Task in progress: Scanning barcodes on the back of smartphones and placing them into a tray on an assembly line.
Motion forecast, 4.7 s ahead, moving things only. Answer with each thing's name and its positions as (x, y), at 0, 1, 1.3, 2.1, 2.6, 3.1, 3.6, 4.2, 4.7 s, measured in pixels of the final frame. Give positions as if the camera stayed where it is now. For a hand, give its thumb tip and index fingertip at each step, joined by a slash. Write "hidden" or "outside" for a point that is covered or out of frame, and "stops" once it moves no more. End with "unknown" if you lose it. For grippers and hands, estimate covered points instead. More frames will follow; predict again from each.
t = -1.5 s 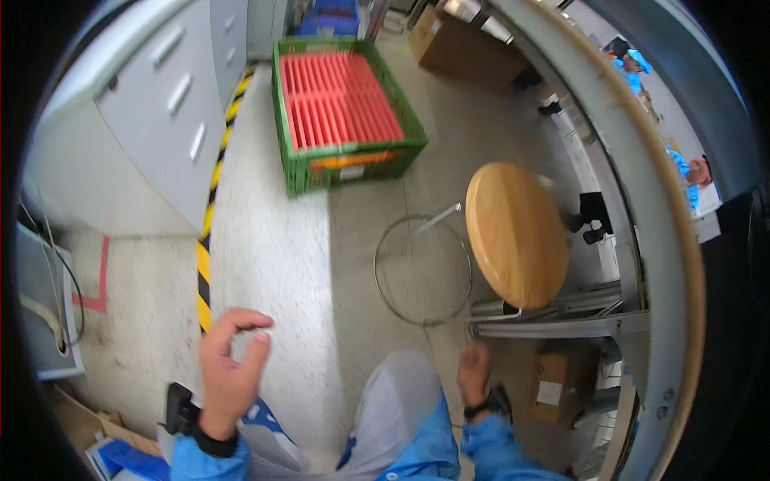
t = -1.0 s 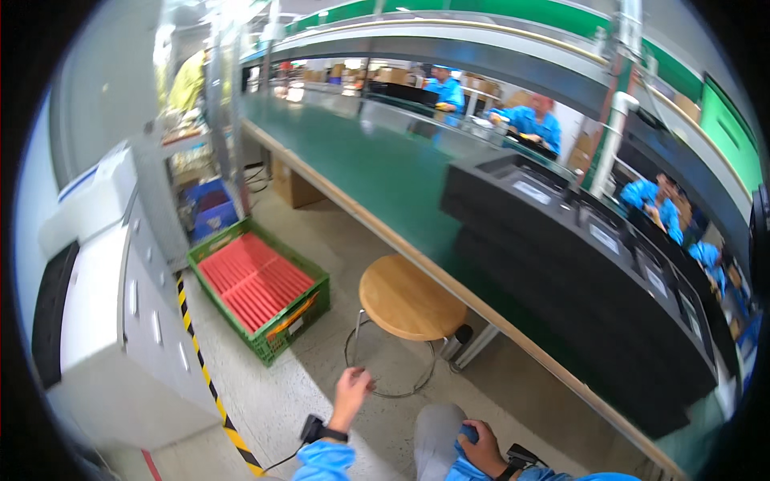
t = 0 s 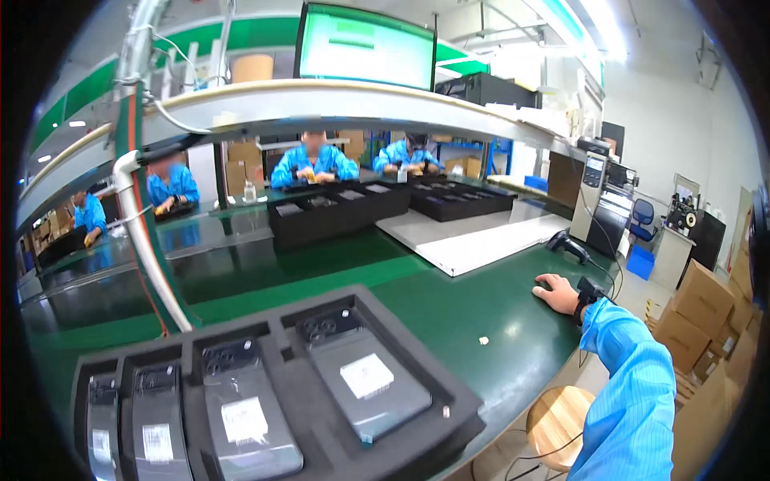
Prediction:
right hand: (535, 293)/(539, 280) (547, 307)/(540, 289) (585, 343)/(574, 332) (590, 428)/(589, 424) (648, 344)/(647, 339) (642, 285)/(620, 297) unknown

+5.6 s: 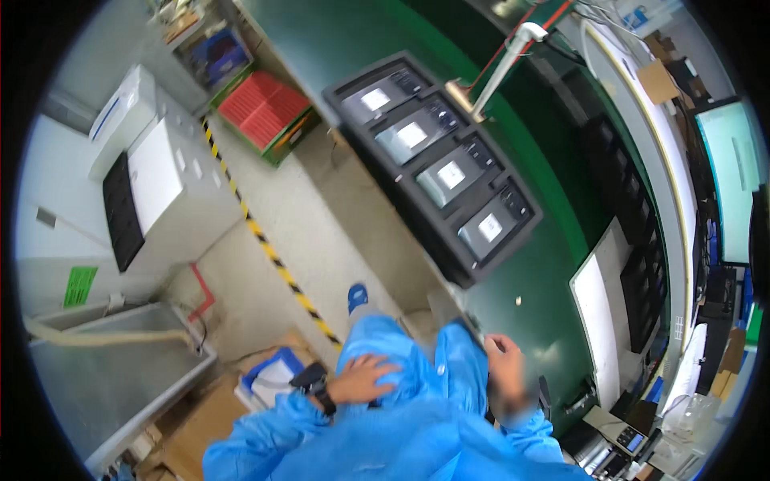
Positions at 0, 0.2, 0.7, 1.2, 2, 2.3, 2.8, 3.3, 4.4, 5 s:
black foam tray of phones: (433, 156) (433, 156) (433, 156) (433, 156) (459, 179) (443, 161) (434, 155) (454, 161) (516, 275) (535, 330)
smartphone with barcode sticker: (381, 96) (381, 96) (381, 96) (381, 96) (381, 96) (381, 96) (392, 106) hidden (533, 183) (588, 336)
smartphone with barcode sticker: (417, 131) (417, 131) (417, 131) (417, 131) (417, 131) (417, 131) (411, 128) hidden (510, 227) (559, 343)
smartphone with barcode sticker: (456, 171) (456, 171) (456, 171) (456, 171) (456, 171) (456, 171) (443, 161) hidden (497, 286) (524, 358)
left hand: (388, 386)/(391, 368) (378, 328)/(377, 322) (387, 296)/(390, 290) (541, 293)/(546, 291) (421, 197)/(387, 179) (394, 162)/(388, 154) (371, 149)/(371, 133) (375, 152)/(376, 144) (452, 252)/(467, 239) (555, 309)/(545, 312)
right hand: (486, 343)/(486, 341) (507, 321)/(507, 318) (531, 351)/(531, 348) (543, 342)/(541, 340) (549, 320)/(545, 320) (549, 324)/(547, 323) (501, 407)/(496, 406) (445, 381)/(444, 377) (502, 420)/(495, 418) (593, 354)/(595, 341)

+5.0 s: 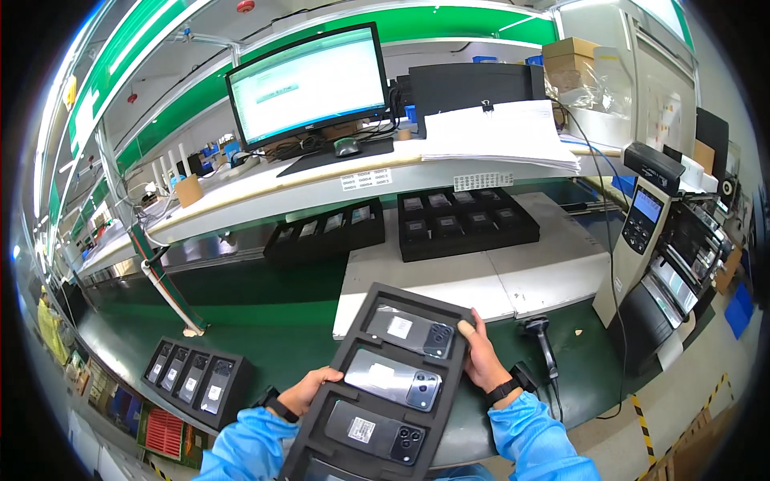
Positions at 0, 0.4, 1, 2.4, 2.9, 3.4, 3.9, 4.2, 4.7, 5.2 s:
black foam tray of phones: (380, 399) (413, 370) (474, 300) (372, 375) (381, 374) stops
black barcode scanner: (540, 340) (540, 340) hidden (541, 339) (506, 352) (485, 359) (548, 340) (544, 335) (539, 340) (537, 342)
smartphone with barcode sticker: (410, 332) (451, 318) hidden (434, 352) (434, 352) (434, 352) hidden hidden hidden (439, 358)
smartphone with barcode sticker: (392, 379) (420, 349) hidden (388, 380) stops
smartphone with barcode sticker: (374, 433) (383, 382) hidden (334, 361) stops
left hand: (335, 369)/(350, 380) (322, 333)/(321, 330) outside (262, 398)/(254, 383) outside (383, 394)/(383, 382) (465, 349)/(463, 328) (462, 341)/(458, 320) (461, 340)/(457, 325) (452, 324)/(442, 316)
right hand: (464, 323)/(463, 313) (495, 322)/(488, 321) (524, 288)/(529, 288) (546, 363)/(562, 346) (505, 359)/(494, 352) (482, 375)/(481, 363) (542, 350)/(549, 345) (540, 347)/(550, 340) (535, 349)/(546, 342) (533, 350)/(545, 341)

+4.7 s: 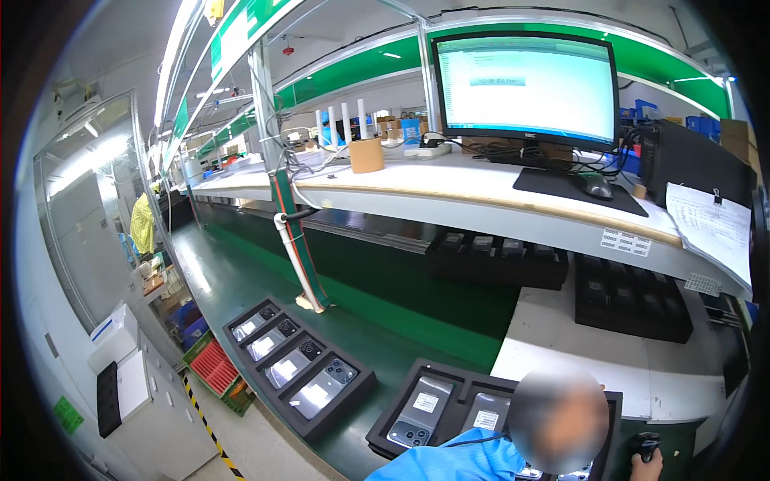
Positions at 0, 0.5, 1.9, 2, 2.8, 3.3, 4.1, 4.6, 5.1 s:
black barcode scanner: (646, 449) (644, 449) (641, 456) (641, 456) (641, 456) (641, 456) (641, 456) (644, 451) (571, 462)
left hand: (599, 430)/(600, 411) (605, 414)/(598, 401) (584, 411)/(592, 388) (584, 411)/(592, 388) (597, 415)/(594, 399) (606, 415)/(598, 400) (593, 430)/(600, 404) (548, 408)/(554, 390) (543, 415)/(549, 400)

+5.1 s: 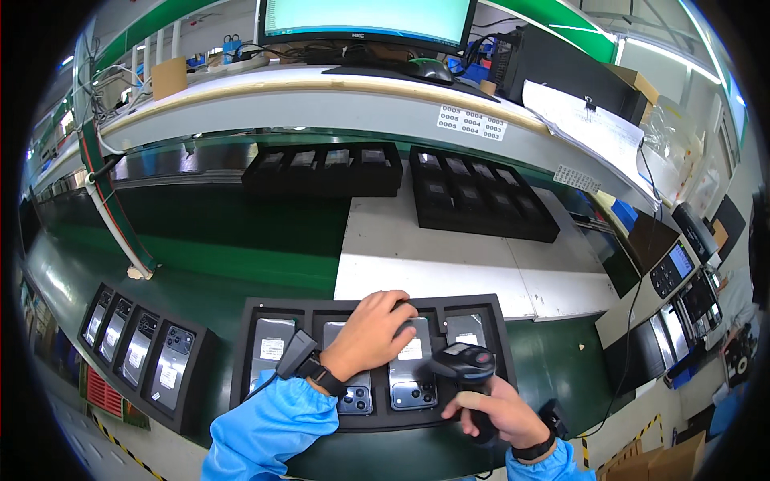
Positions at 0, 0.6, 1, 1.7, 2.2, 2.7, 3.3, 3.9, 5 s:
black barcode scanner: (467, 379) (536, 350) (532, 347) (539, 346) (540, 346) (542, 347) (542, 354) stops
white printed label: hidden hidden hidden hidden hidden hidden (679, 318) (684, 307) (430, 370)
left hand: (411, 333)/(412, 315) (419, 345)/(420, 320) (407, 326)/(400, 312) (413, 318)/(408, 294) (412, 319)/(408, 298) (408, 321)/(405, 310) (410, 319)/(406, 308) (418, 315)/(408, 305) (424, 317)/(414, 307)
right hand: (462, 397)/(457, 387) (529, 359)/(538, 356) (523, 359)/(532, 359) (535, 356)/(542, 349) (537, 356)/(542, 352) (534, 359)/(540, 354) (588, 342)/(612, 327) (674, 300)/(670, 297) (442, 392)/(451, 404)

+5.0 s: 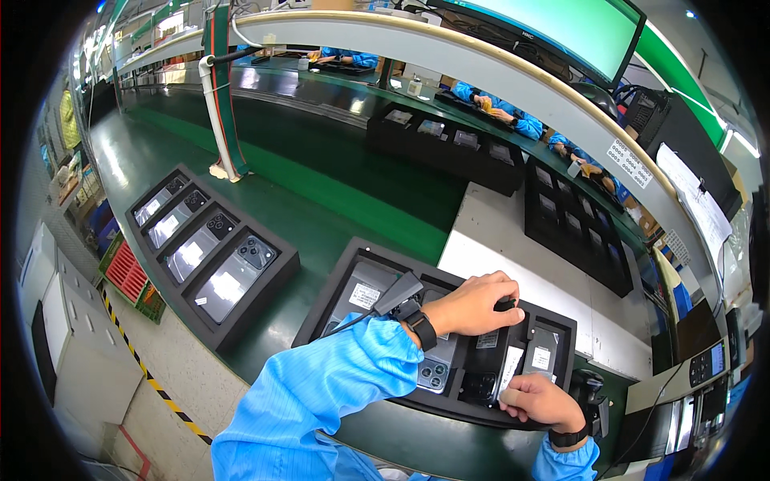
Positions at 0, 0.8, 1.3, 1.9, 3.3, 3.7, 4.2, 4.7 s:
black barcode scanner: (587, 391) (587, 391) (546, 378) (555, 381) (591, 381) (592, 380) (595, 380) (592, 396)
smartphone with barcode sticker: (437, 358) (437, 358) (437, 358) (434, 347) (425, 344) stops
left hand: (517, 318)/(508, 306) (500, 341)/(507, 314) (446, 297)/(442, 292) (456, 316)/(460, 298) (455, 291)/(452, 284) stops
right hand: (501, 395)/(502, 409) (594, 409)/(609, 404) (540, 387)/(519, 368) (529, 402)/(536, 388) (578, 389)/(580, 390) (576, 387)/(579, 389) (575, 388)/(580, 385) (682, 396)/(678, 391)

